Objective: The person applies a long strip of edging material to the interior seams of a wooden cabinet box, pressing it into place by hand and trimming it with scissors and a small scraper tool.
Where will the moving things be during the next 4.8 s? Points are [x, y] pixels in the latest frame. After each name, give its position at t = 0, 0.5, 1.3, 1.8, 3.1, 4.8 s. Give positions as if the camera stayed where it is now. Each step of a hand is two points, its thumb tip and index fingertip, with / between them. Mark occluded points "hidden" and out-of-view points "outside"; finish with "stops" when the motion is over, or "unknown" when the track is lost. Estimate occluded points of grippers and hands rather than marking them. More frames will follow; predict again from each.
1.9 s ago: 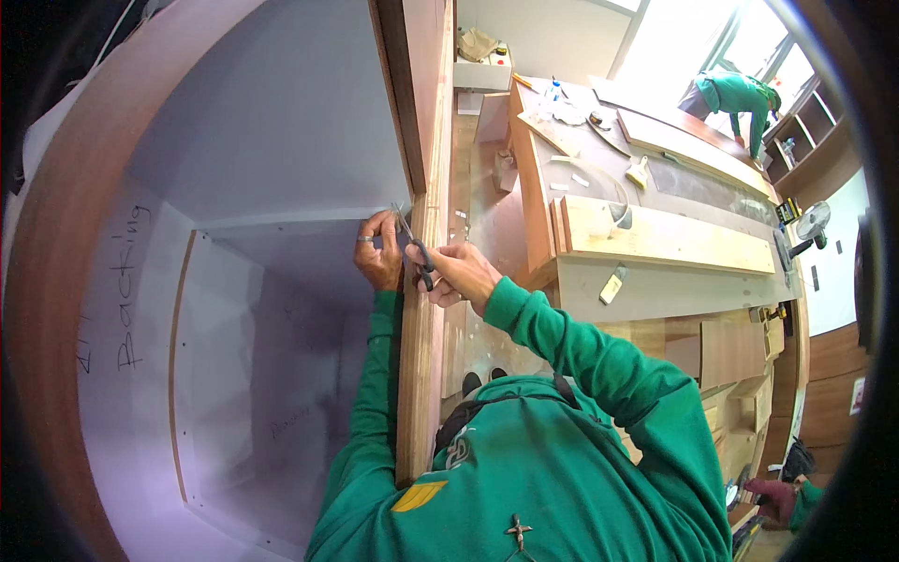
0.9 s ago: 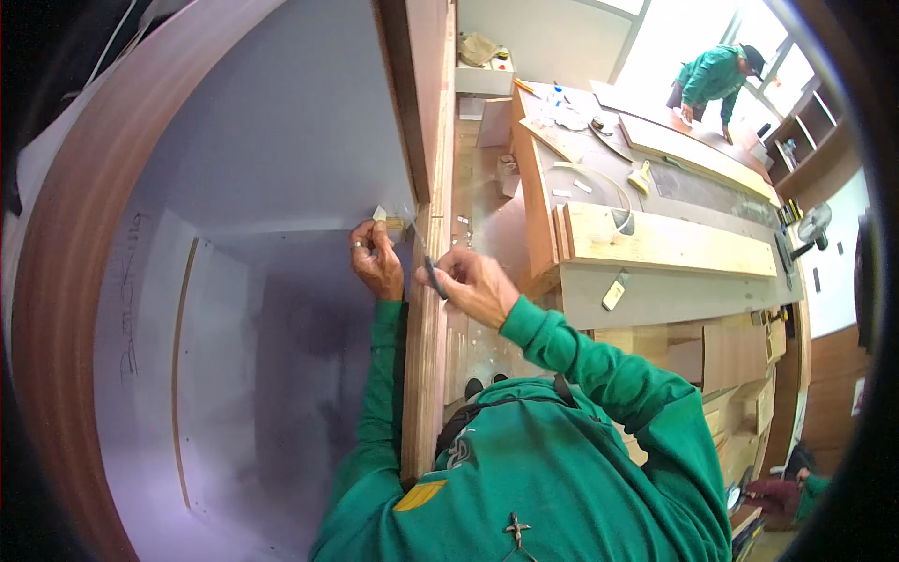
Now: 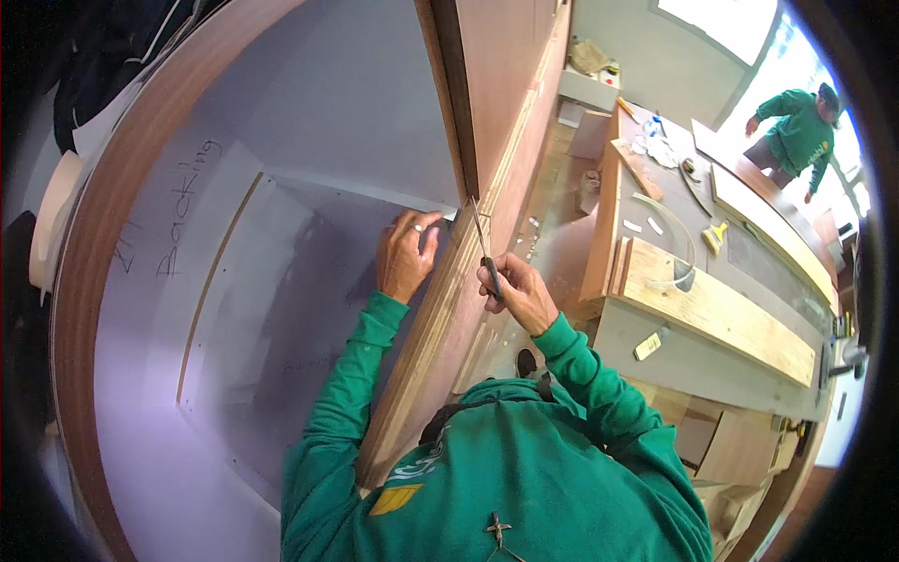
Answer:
black-handled scissors: [487, 261] [525, 273] [643, 290] [640, 270] stops
scraper blade with taped handle: [650, 344] [650, 344] [650, 344] [662, 336] [436, 265] [424, 250]
left hand: [432, 230]/[437, 219] [415, 240]/[435, 215] [383, 242]/[418, 215] [385, 255]/[420, 219] [445, 295]/[430, 267] [415, 279]/[408, 258]
right hand: [484, 272]/[487, 281] [517, 288]/[515, 296] [629, 298]/[636, 303] [648, 329]/[657, 334] [440, 277]/[432, 268] [425, 294]/[428, 249]

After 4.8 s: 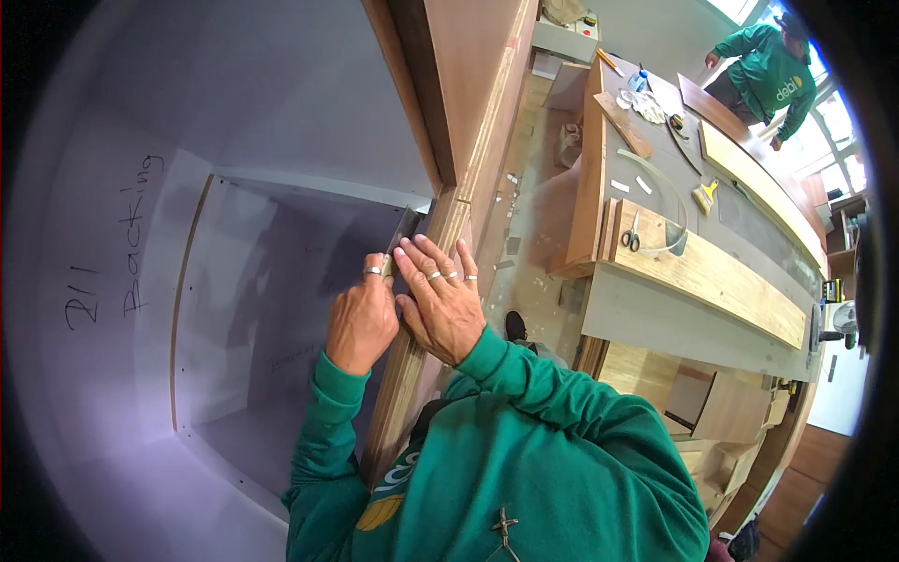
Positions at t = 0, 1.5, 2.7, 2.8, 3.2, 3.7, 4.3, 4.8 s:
scraper blade with taped handle: [396, 250] [397, 251] [403, 247] [405, 243] [402, 241] [400, 240] [404, 238] [411, 234]
left hand: [390, 282]/[380, 258] [392, 280]/[385, 264] [403, 277]/[387, 253] [399, 276]/[384, 255] [393, 272]/[382, 249] [394, 267]/[382, 241] [394, 260]/[382, 232] [400, 258]/[381, 221]
right hand: [403, 300]/[401, 250] [405, 299]/[401, 250] [413, 283]/[404, 243] [411, 284]/[403, 244] [404, 283]/[400, 242] [402, 279]/[401, 238] stops

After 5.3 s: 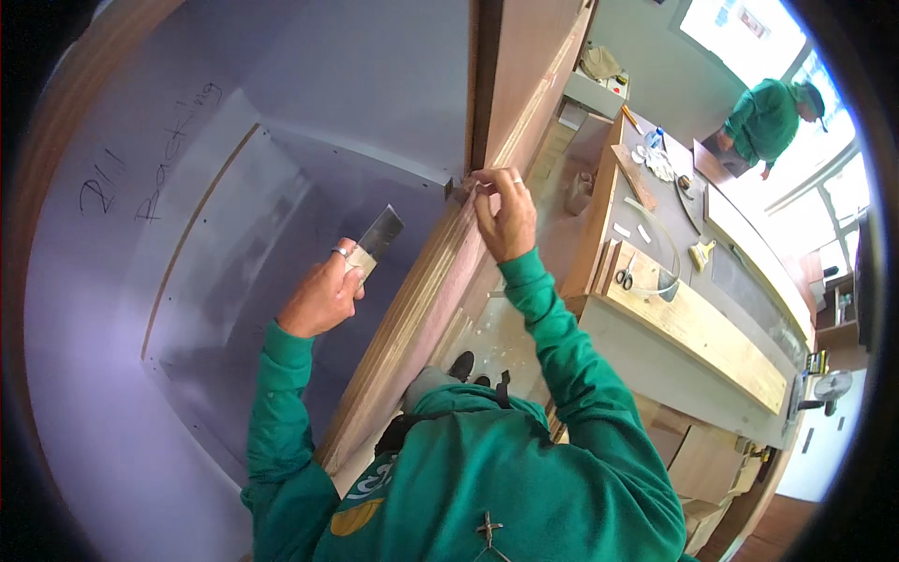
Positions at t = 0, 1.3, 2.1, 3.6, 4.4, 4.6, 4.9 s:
scraper blade with taped handle: [367, 251] [422, 208] [424, 208] [402, 213] [425, 204] stops
left hand: [357, 272]/[354, 252] [410, 241]/[403, 218] [410, 237]/[401, 217] [389, 237]/[380, 214] [412, 233]/[400, 209] stops
right hand: [481, 195]/[478, 182] [432, 244]/[431, 210] [432, 242]/[432, 210] [455, 226]/[450, 200] [438, 239]/[436, 211] stops

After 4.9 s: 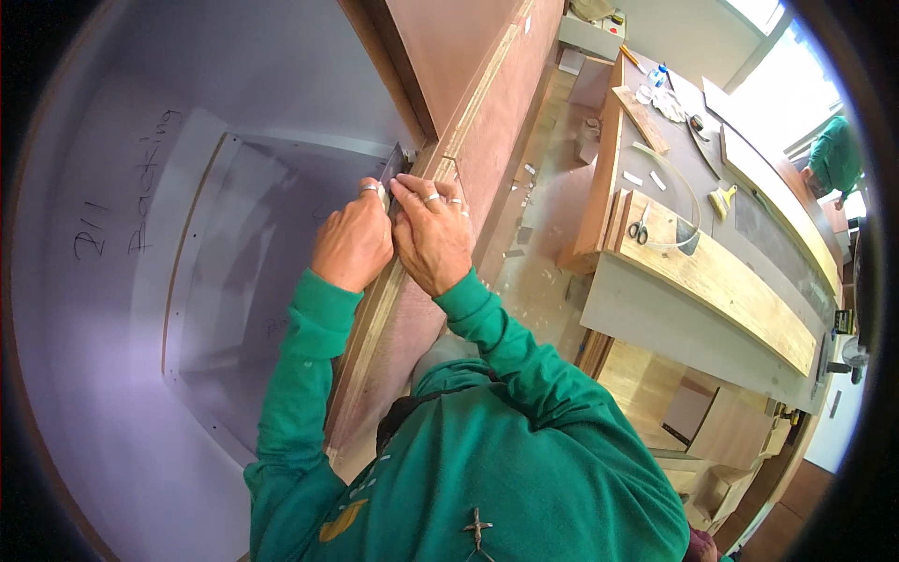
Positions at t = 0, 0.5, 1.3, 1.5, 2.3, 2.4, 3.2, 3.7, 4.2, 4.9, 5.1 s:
scraper blade with taped handle: [388, 180] [385, 181] [343, 231] [356, 245] [503, 245] [508, 240] [458, 250] [382, 225] [372, 213] [378, 200] [379, 202]
left hand: [378, 213]/[364, 194] [372, 211]/[365, 198] [332, 256]/[331, 236] [346, 276]/[341, 251] [403, 220]/[400, 202] [396, 177]/[384, 166] [418, 230]/[401, 218] [370, 271]/[368, 243] [364, 248]/[359, 225] [367, 241]/[361, 217] [370, 242]/[364, 220]
right hand: [404, 217]/[398, 185] [401, 214]/[395, 185] [445, 182]/[432, 157] [413, 215]/[400, 194] [510, 222]/[491, 226] [507, 219]/[498, 217] [461, 220]/[461, 202] [399, 222]/[399, 201] [376, 254]/[376, 200] [387, 246]/[385, 186] [388, 242]/[386, 183]

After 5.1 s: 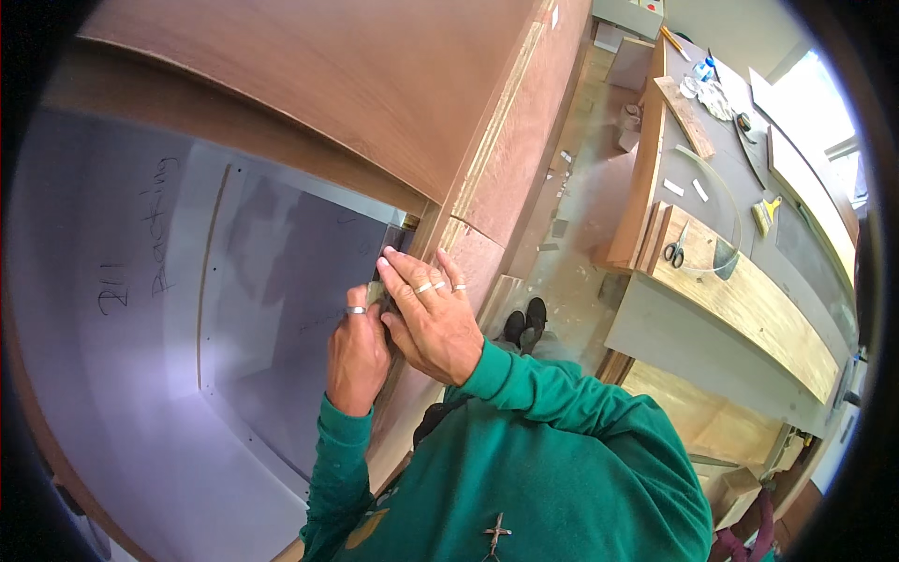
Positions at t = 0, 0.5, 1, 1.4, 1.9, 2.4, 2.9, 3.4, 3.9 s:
scraper blade with taped handle: [382, 273] [384, 273] [382, 272] [383, 273] [386, 265] [383, 260] [385, 263] [455, 318] [559, 285]
left hand: [376, 311]/[368, 288] [377, 308]/[366, 290] [374, 309]/[364, 294] [377, 306]/[366, 293] [376, 296]/[369, 284] [373, 291]/[367, 279] [375, 287]/[368, 277] [427, 353]/[426, 334] [402, 221]/[384, 213]
right hand: [392, 318]/[384, 262] [394, 310]/[386, 257] [398, 308]/[388, 253] [400, 305]/[386, 248] [402, 296]/[390, 242] [403, 296]/[389, 244] [403, 296]/[384, 249] [444, 317]/[419, 302] [555, 260]/[544, 259]

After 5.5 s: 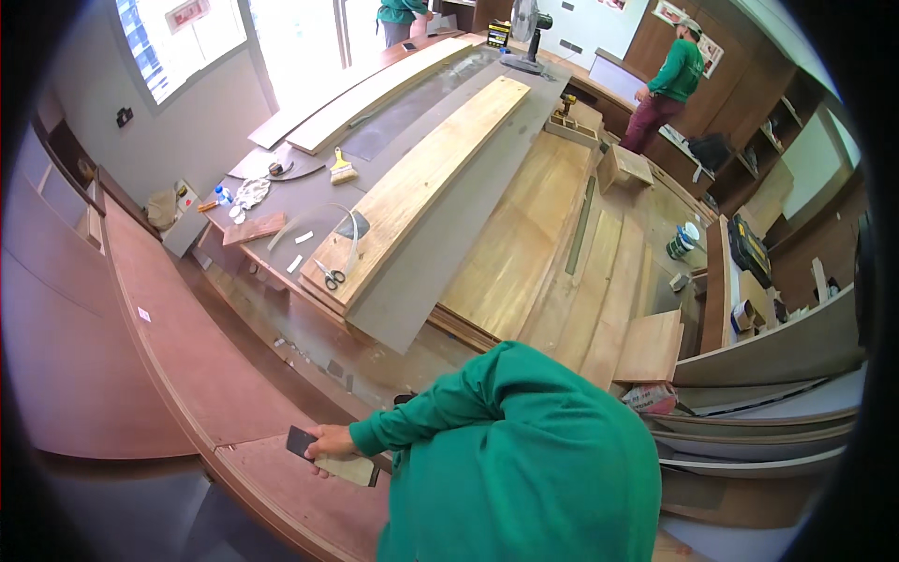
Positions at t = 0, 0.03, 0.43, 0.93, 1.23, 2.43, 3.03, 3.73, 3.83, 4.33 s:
scraper blade with taped handle: [329, 455] [328, 456] [318, 449] [357, 405] [289, 428] [207, 454] [207, 455] [207, 467] [194, 478] [213, 453]
left hand: outside outside [171, 484]/[155, 465] [172, 509]/[167, 504] [188, 494]/[188, 492] [221, 481]/[213, 463] [231, 488]/[209, 467] [224, 493]/[210, 478] [221, 496]/[209, 481] [246, 468]/[222, 466]
right hand: [303, 453]/[293, 446] [304, 454]/[294, 447] [299, 446]/[294, 445] [341, 410]/[335, 411] [280, 433]/[265, 429] [205, 461]/[193, 450] [202, 465]/[191, 458] [226, 473]/[221, 465] [225, 484]/[221, 475] [227, 447]/[213, 448]

